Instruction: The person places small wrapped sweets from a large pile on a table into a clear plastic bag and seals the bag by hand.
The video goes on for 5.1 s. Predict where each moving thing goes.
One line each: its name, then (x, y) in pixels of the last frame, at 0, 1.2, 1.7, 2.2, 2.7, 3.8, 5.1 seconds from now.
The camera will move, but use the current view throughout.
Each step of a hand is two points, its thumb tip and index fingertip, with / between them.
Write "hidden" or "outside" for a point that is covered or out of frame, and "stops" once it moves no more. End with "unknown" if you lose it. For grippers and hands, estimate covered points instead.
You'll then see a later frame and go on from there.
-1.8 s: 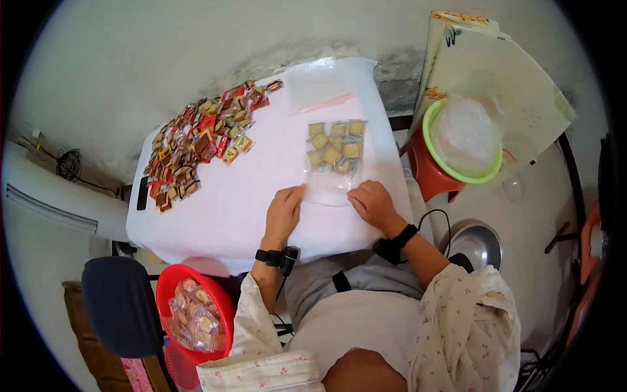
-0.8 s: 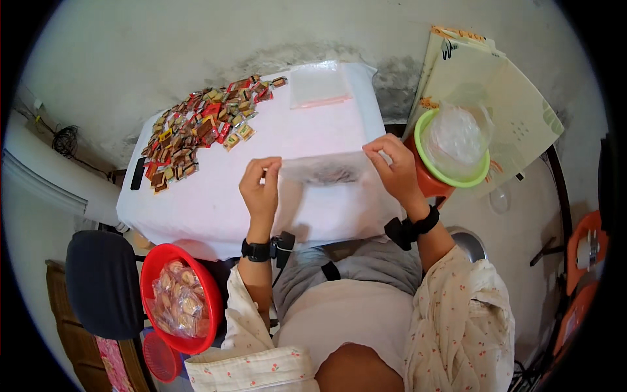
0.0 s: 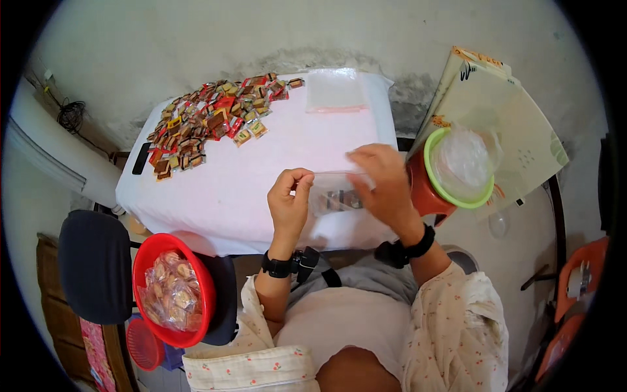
clear zip bag filled with sweets: (338, 194) (332, 208) (333, 209) (334, 207) (337, 207) (345, 207) (352, 208)
left hand: (308, 176)/(308, 177) (317, 197)/(316, 194) (322, 198)/(322, 195) (318, 200)/(317, 195) (329, 198)/(326, 196) (334, 194)/(332, 195) (356, 191)/(354, 189)
right hand: (354, 174)/(353, 159) (335, 198)/(338, 195) (340, 200)/(343, 197) (344, 198)/(349, 197) (348, 198)/(350, 195) (367, 191)/(370, 188) (365, 191)/(366, 189)

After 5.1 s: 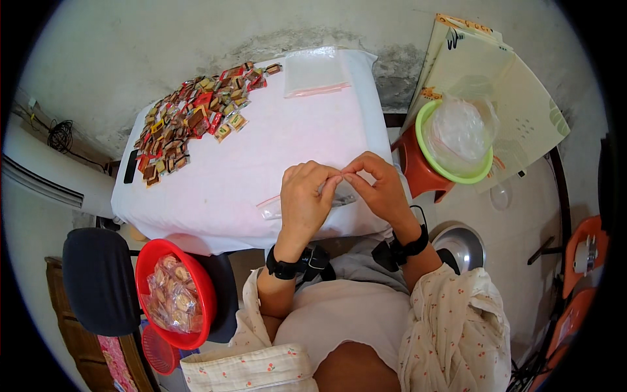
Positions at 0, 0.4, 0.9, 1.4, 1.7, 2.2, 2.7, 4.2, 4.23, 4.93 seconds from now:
clear zip bag filled with sweets: (335, 196) (333, 195) (334, 196) (319, 195) (317, 190) (314, 176) (318, 196) (163, 275) (162, 275) (159, 290)
left hand: (338, 178)/(335, 176) (330, 180)/(326, 178) (328, 184)/(325, 181) (281, 193)/(277, 191) (266, 180)/(265, 180) (261, 174)/(264, 174) (283, 192)/(279, 184) (140, 273)/(143, 271) (140, 271)/(143, 270) (149, 244)/(136, 250)
right hand: (347, 177)/(349, 174) (348, 177)/(349, 173) (345, 180)/(345, 177) (355, 176)/(352, 173) (355, 163)/(351, 161) (363, 153)/(356, 150) (349, 167)/(346, 168) (343, 172)/(337, 172) (343, 172)/(337, 172) (338, 183)/(333, 180)

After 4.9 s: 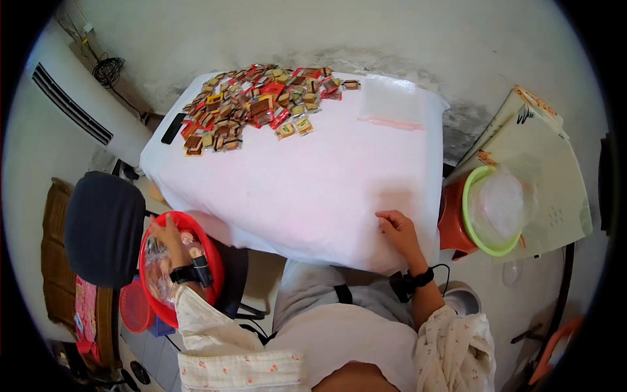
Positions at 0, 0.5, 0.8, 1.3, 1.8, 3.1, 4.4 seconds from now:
orange sweet with black stripe: (352, 85) (352, 85) (352, 85) (352, 85) (344, 94) (340, 155) (340, 155)
yellow sweet in clear wrapper: hidden hidden hidden hidden (305, 103) (332, 136) (329, 178)
left hand: (166, 214)/(150, 215) (309, 145)/(314, 142) (328, 145)/(329, 144) (317, 128)/(320, 126) (291, 122)/(302, 120) (279, 125)/(294, 122) (233, 142)/(243, 132)
right hand: (381, 220)/(377, 216) (393, 173)/(394, 174) (376, 143)/(378, 143) (353, 103)/(355, 91) (346, 99)/(350, 94) (342, 145)/(334, 133) (306, 127)/(298, 115)

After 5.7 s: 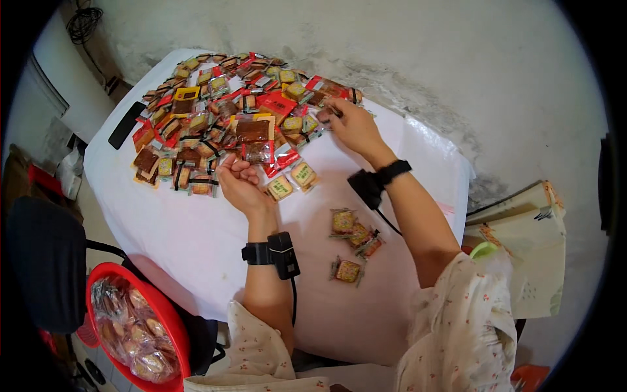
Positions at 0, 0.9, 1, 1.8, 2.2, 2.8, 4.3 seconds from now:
orange sweet with black stripe: (328, 114) (367, 206) stops
yellow sweet in clear wrapper: hidden (357, 118) (360, 118) (344, 206) (337, 210) (337, 210) hidden
yellow sweet in clear wrapper: hidden (333, 106) (333, 106) (333, 106) (332, 105) (340, 205) (340, 205)
right hand: (330, 118)/(326, 102) (356, 131)/(357, 115) (359, 127)/(361, 110) (351, 189)/(340, 180) (332, 115)/(335, 101) (357, 190)/(343, 177) (323, 113)/(330, 102)

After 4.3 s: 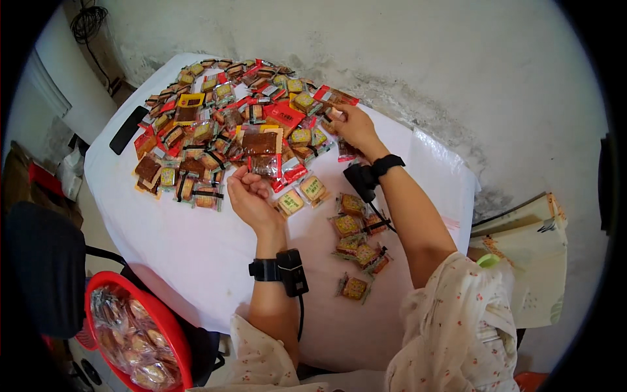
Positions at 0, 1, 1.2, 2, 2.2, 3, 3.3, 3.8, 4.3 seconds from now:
yellow sweet in clear wrapper: (355, 288) (355, 288) (355, 288) (355, 288) (355, 288) (355, 288) (355, 288) (340, 274) hidden
yellow sweet in clear wrapper: (364, 255) (364, 255) (364, 255) (364, 255) (364, 255) (361, 274) (352, 269) (349, 253) hidden
yellow sweet in clear wrapper: (347, 245) (347, 245) (347, 245) hidden hidden (334, 267) (326, 266) hidden hidden
orange sweet with black stripe: (331, 118) (339, 204) (339, 204) (358, 212) (364, 214) hidden hidden hidden hidden
yellow sweet in clear wrapper: (316, 137) (331, 123) (331, 158) hidden hidden hidden hidden hidden hidden
yellow sweet in clear wrapper: hidden hidden (359, 176) (370, 205) hidden hidden hidden hidden hidden
brown snack in red-edged wrapper: (347, 151) (347, 151) (348, 150) (353, 146) (333, 141) stops
left hand: (227, 178)/(243, 167) (229, 176)/(244, 165) (230, 174)/(244, 165) (363, 216)/(358, 194) (368, 216)/(367, 198) (342, 221)/(344, 207) (298, 202)/(296, 187) (336, 275)/(331, 233) (354, 275)/(367, 254)
right hand: (331, 124)/(337, 112) (326, 128)/(335, 124) (337, 154)/(339, 148) (360, 164)/(367, 146) (347, 136)/(348, 120) (365, 275)/(387, 240) (367, 267)/(394, 233) (385, 254)/(398, 234) (432, 214)/(431, 211)

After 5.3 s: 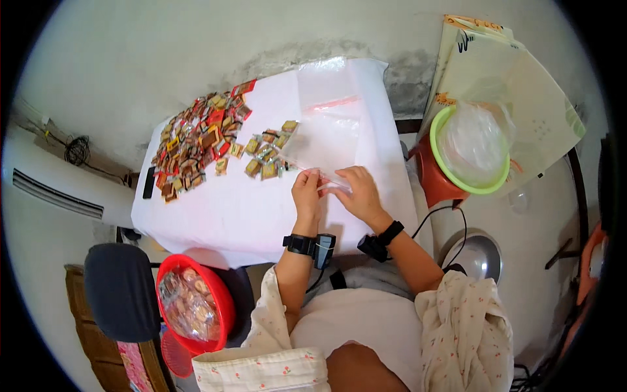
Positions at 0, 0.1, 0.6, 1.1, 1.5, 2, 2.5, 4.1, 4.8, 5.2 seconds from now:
second clear zip bag: (321, 148) (325, 156) (319, 166) (320, 171) (332, 152) (332, 134) (327, 141) (327, 152) (337, 151) (340, 151)
small bunch of yellow wrapped sweets: hidden hidden hidden hidden hidden hidden hidden (328, 166) (352, 148) (355, 143)
left hand: (313, 169)/(317, 173) (315, 179)/(318, 184) (326, 188)/(326, 193) (330, 216)/(330, 208) (344, 174)/(343, 143) (350, 173)/(339, 137) (354, 178)/(353, 157) (323, 176)/(322, 164) (347, 159)/(340, 144) (348, 167)/(350, 150)
right hand: (335, 187)/(339, 177) (329, 201)/(332, 187) (339, 193)/(342, 191) (344, 198)/(344, 195) (358, 183)/(357, 175) (357, 175)/(356, 167) (358, 170)/(359, 167) (345, 188)/(347, 188) stops

